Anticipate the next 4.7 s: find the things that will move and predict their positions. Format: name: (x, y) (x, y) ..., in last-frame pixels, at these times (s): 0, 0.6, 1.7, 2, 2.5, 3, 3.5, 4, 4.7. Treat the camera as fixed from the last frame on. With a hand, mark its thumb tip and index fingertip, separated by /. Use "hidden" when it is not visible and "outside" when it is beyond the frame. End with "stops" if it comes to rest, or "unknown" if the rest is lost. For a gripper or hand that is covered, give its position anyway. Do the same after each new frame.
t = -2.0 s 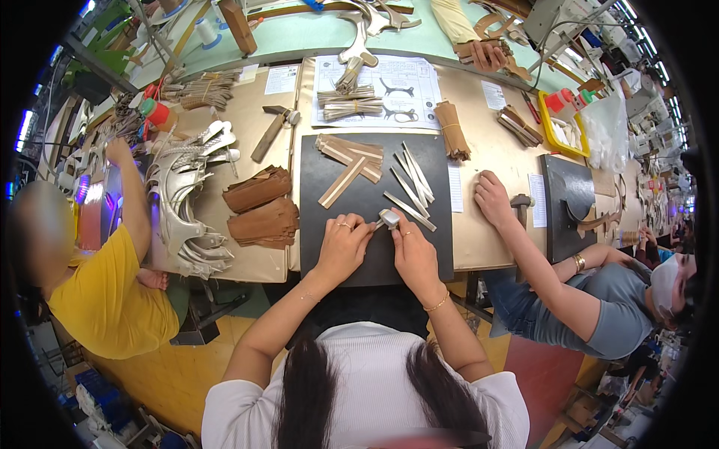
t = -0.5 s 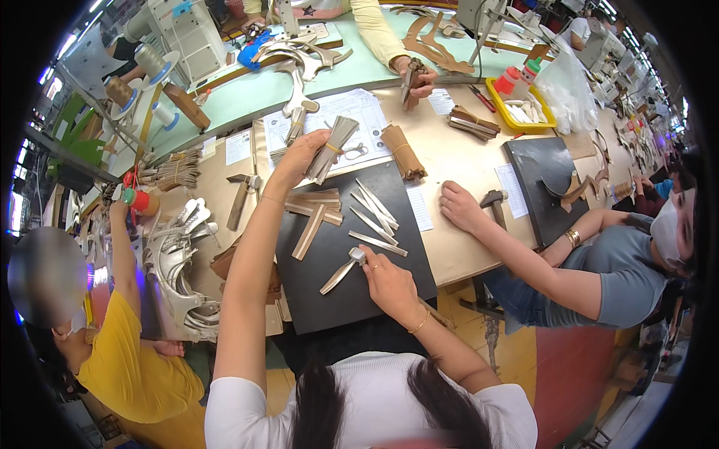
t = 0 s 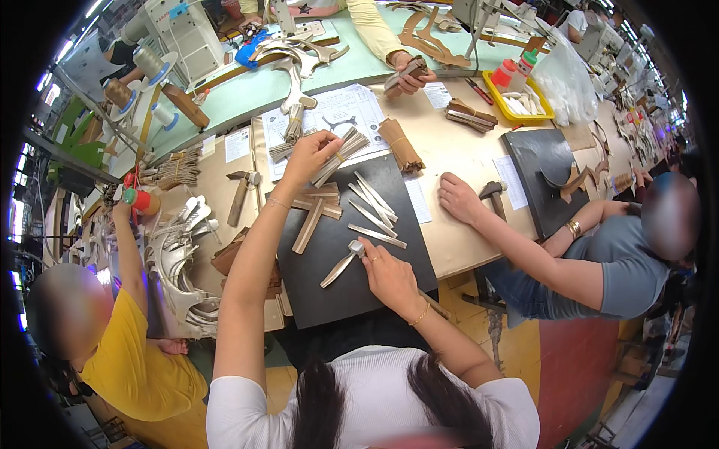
wooden-handled hammer with shiny head: (357, 248) (356, 248) (363, 243) (363, 245) (374, 228) (359, 255) (352, 264) stops
folded silver leather strip: (338, 269) (338, 269) (348, 260) (350, 258) (350, 257) (344, 256) (337, 253) (336, 253) (330, 257)
bundle of silver strips: (338, 156) (315, 142) (303, 162) stops
left hand: (340, 140)/(337, 144) (318, 128)/(312, 126) (351, 261)/(349, 254) (350, 261)/(349, 254) (347, 261)/(348, 255) (342, 258)/(344, 253) (335, 256)/(337, 246) (335, 257)/(338, 247) (349, 183)/(345, 170)
right hand: (364, 260)/(363, 237) (364, 259)/(362, 238) (373, 253)/(369, 231) (372, 256)/(369, 233) (382, 240)/(381, 229) (370, 269)/(368, 249) (379, 244)/(380, 233) (402, 146)/(418, 134) (389, 172)/(403, 129)

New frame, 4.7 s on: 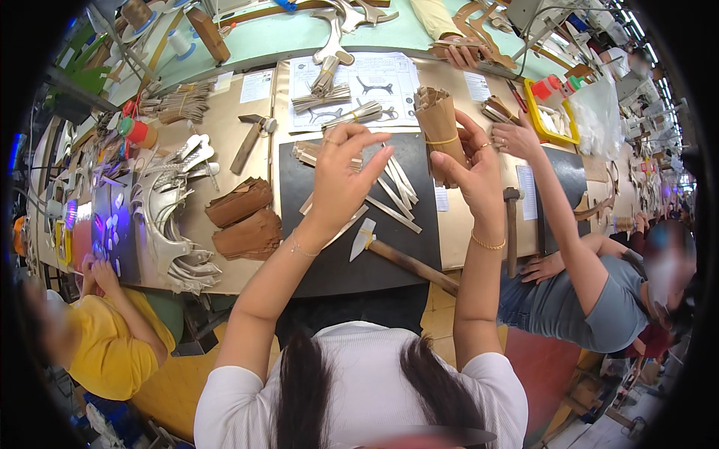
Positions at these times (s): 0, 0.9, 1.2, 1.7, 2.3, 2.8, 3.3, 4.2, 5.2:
wooden-handled hammer with shiny head: (363, 239) (363, 239) (363, 239) (363, 239) (363, 239) (363, 239) (363, 239) (364, 238) (360, 215)
rubber-banded bundle of brown strips: (442, 137) (419, 159) (412, 155) (405, 106) (404, 92) (401, 94) (405, 91) (433, 99) (433, 99)
left hand: (387, 156)/(385, 140) (393, 131)/(391, 126) (393, 120)/(392, 122) (398, 77)/(397, 80) (400, 67)/(396, 71) (396, 69)/(394, 73) (398, 66)/(392, 70) (345, 229)/(341, 216) (350, 228)/(351, 225)
right hand: (430, 154)/(450, 114) (410, 172)/(424, 136) (403, 161)/(418, 136) (406, 97)/(401, 96) (405, 81)/(399, 85) (402, 83)/(396, 87) (405, 87)/(406, 86) (382, 255)/(385, 233) (382, 231)/(375, 206)

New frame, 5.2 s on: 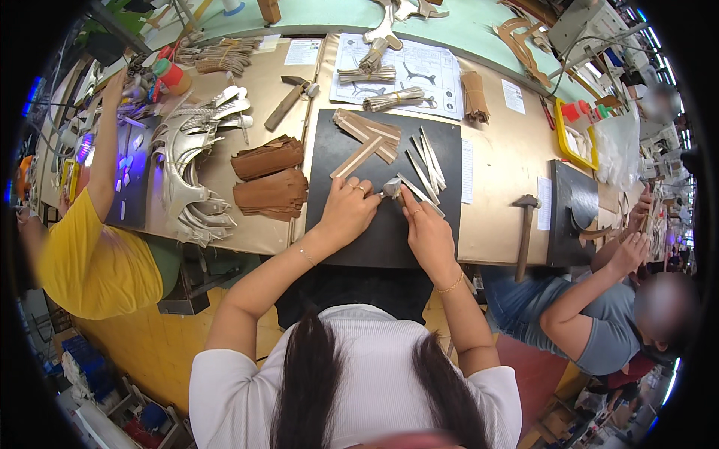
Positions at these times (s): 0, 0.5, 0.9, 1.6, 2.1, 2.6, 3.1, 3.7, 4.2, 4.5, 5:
wooden-handled hammer with shiny head: (392, 189) (390, 191) (386, 194) (377, 191) (371, 200) (368, 203) (366, 205) (364, 203) (361, 201) (357, 212) (354, 214)
left hand: (374, 204)/(376, 201) (370, 206)/(373, 202) (365, 208)/(368, 204) (360, 214)/(366, 209) (357, 215)/(360, 211) (353, 217)/(356, 212) (353, 219)/(356, 214) (350, 221)/(352, 217) (348, 223)/(349, 218) (346, 222)/(344, 218) (343, 229)/(344, 222)
right hand: (407, 210)/(404, 185) (404, 214)/(400, 188) (400, 217)/(396, 191) (392, 219)/(388, 191) (386, 222)/(383, 194) stops

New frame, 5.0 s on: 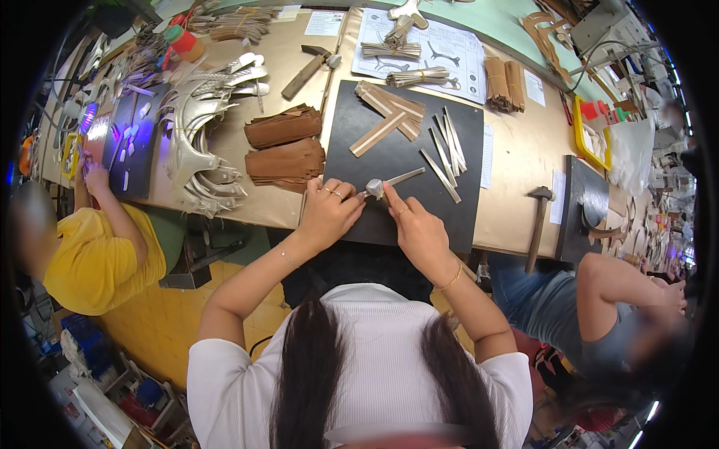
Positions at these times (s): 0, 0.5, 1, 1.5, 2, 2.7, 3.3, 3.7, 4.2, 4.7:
wooden-handled hammer with shiny head: (375, 190) (369, 189) (367, 191) (475, 181) (464, 187) (430, 182) (381, 182) (378, 184) (379, 181) (398, 176)
folded silver leather strip: (394, 181) (393, 181) (392, 178) (410, 161) (434, 156) hidden hidden hidden hidden hidden
flat tan leather strip: (379, 134) (379, 134) (379, 134) (379, 134) (379, 134) (394, 125) (372, 119) (388, 120) (382, 131) (371, 157)
left hand: (361, 205)/(361, 198) (357, 213)/(361, 199) (362, 220)/(367, 205) (401, 203)/(412, 183) (396, 187)/(403, 165) (394, 136)/(395, 122) (360, 126)/(360, 112) (378, 120)/(370, 118) (377, 124)/(374, 123) (377, 143)/(373, 141)
right hand: (391, 212)/(385, 182) (387, 213)/(379, 182) (388, 214)/(381, 181) (474, 208)/(485, 182) (465, 214)/(473, 190) (439, 205)/(439, 182) (390, 207)/(395, 186) (380, 208)/(388, 187) (385, 206)/(393, 184) (397, 202)/(409, 179)

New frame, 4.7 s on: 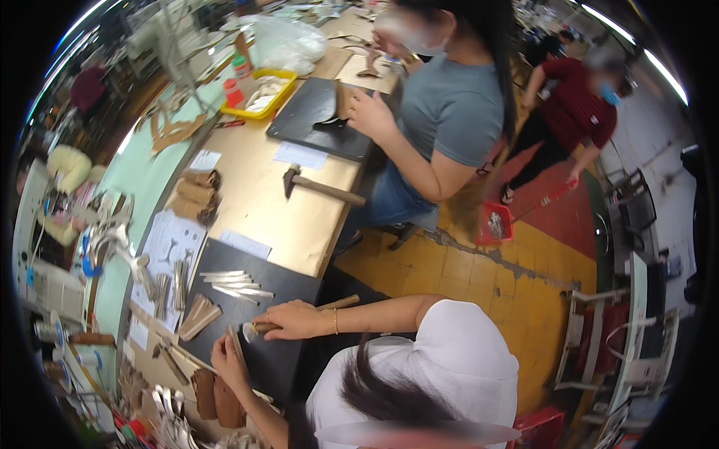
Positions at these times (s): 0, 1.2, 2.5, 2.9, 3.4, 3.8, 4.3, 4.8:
wooden-handled hammer with shiny head: (249, 331) (265, 289) (255, 294) (253, 292) (252, 292) stops
flat tan leather strip: (235, 345) (259, 316) (245, 350) stops
left hand: (227, 336)/(228, 335) (262, 310)/(259, 308) outside outside outside outside outside outside
right hand: (269, 338)/(255, 320) (277, 301)/(271, 285) (275, 296)/(258, 287) (273, 295)/(257, 285) (270, 295)/(255, 285) stops

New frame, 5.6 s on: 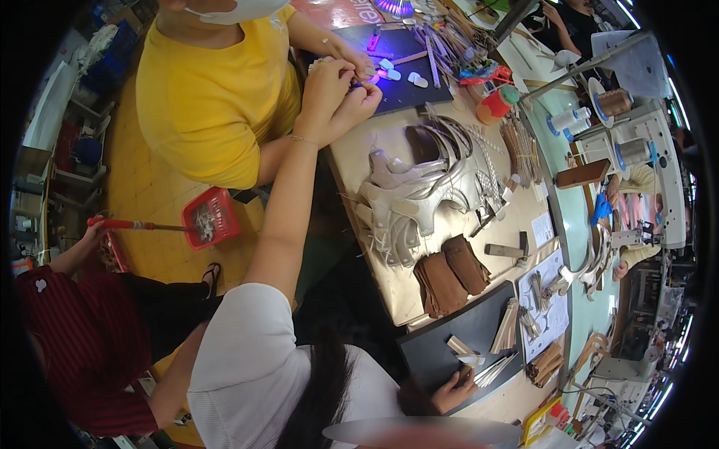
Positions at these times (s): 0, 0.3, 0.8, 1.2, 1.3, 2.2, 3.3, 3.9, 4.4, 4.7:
narrow silver leather strap: hidden hidden hidden (355, 62) (353, 61) (353, 58) (353, 67) (341, 83) (355, 73) (363, 72)
left hand: (347, 72)/(347, 64) (354, 85)/(356, 76) (359, 78)/(359, 71) (357, 64)/(353, 58) (352, 61)/(349, 56) (353, 59)/(348, 51) (345, 65)/(345, 57) (326, 78)/(327, 80) (344, 78)/(349, 82) (353, 80)/(354, 85)

